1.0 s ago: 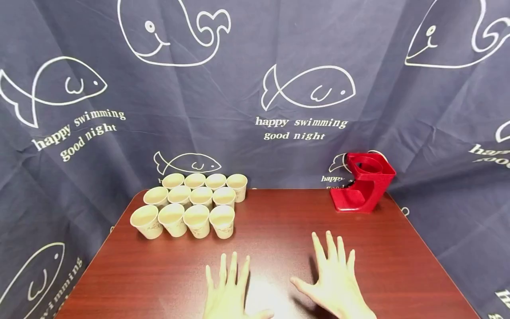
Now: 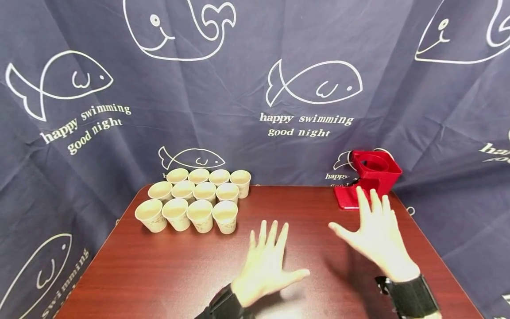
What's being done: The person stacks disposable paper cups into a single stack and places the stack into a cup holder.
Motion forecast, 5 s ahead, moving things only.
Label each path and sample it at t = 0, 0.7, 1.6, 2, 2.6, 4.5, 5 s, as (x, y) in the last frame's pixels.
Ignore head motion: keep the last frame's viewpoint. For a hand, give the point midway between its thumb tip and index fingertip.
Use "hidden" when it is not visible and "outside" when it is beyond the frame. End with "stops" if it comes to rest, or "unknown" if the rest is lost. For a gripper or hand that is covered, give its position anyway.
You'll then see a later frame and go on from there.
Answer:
red plastic cup holder: (371, 178) (371, 178) (369, 179) (365, 182) (359, 187) (319, 198) (320, 204)
left hand: (296, 250) (319, 224) (340, 214) (335, 211) (334, 214) (293, 229) (281, 224)
right hand: (346, 207) (402, 167) (394, 172) (390, 176) (384, 182) (344, 190) (345, 198)

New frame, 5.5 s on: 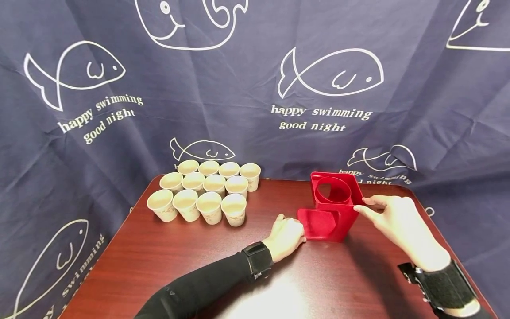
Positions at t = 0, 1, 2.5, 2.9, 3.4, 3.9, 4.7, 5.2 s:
left hand: (304, 240) (279, 237) (259, 269) (256, 262) (255, 263) (247, 251) (218, 223) (208, 223)
right hand: (358, 206) (340, 238) (283, 266) (285, 263) (281, 264) (276, 256) (255, 228) (240, 214)

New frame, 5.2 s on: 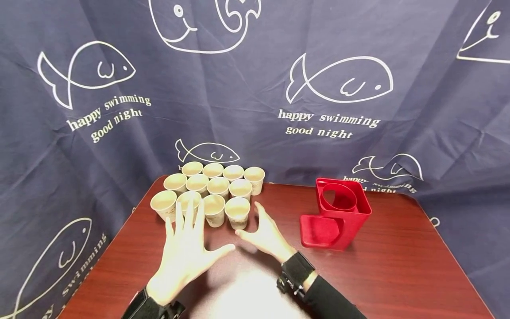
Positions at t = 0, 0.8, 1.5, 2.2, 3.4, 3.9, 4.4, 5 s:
white paper cup: (237, 213) (238, 212) (237, 214) (257, 230) (294, 254) stops
left hand: (213, 225) (204, 220) (200, 223) (208, 226) (213, 220) (211, 216) (210, 214) (213, 202)
right hand: (244, 218) (235, 212) (234, 219) (254, 234) (289, 261) stops

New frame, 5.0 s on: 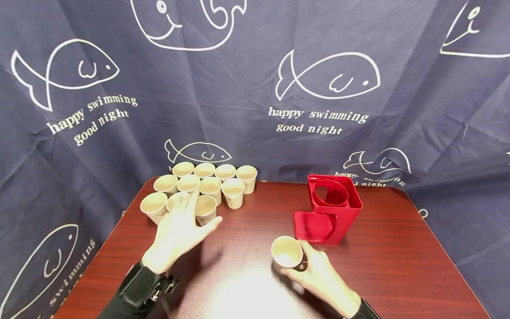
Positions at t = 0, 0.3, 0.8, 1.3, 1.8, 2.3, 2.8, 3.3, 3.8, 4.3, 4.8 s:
white paper cup: (288, 253) (288, 253) (287, 253) (287, 253) (287, 253) (287, 253) (285, 253) (282, 254) (279, 255) (283, 260) (280, 262)
white paper cup: (206, 210) (206, 210) (204, 210) (206, 208) (209, 210) (210, 216) (218, 216) (233, 223) (252, 230) (272, 239) (278, 246)
left hand: (204, 203) (201, 201) (197, 212) (203, 207) (203, 212) (207, 221) (217, 221) unknown
right hand: (283, 260) (283, 260) (283, 261) (283, 261) (283, 261) (282, 261) (281, 262) (278, 262) (273, 263) stops

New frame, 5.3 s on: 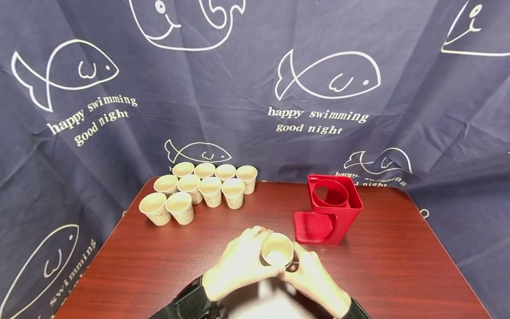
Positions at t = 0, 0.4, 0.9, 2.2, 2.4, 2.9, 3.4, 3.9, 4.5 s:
left hand: (276, 257) (276, 258) (275, 260) (233, 235) (221, 227) (195, 216) (179, 210) (179, 212) (179, 204)

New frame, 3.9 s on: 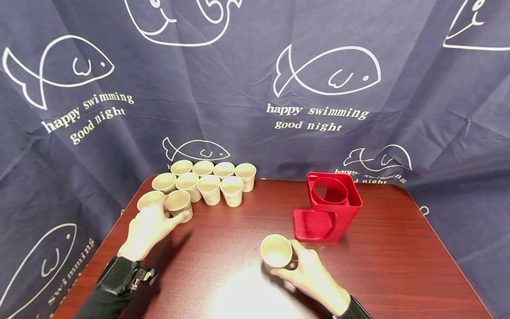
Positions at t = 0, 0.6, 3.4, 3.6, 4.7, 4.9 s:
white paper cup: (179, 206) (180, 205) (271, 229) (273, 231) (276, 248) (277, 248)
left hand: (177, 210) (177, 203) (271, 234) (273, 237) (274, 252) (274, 253)

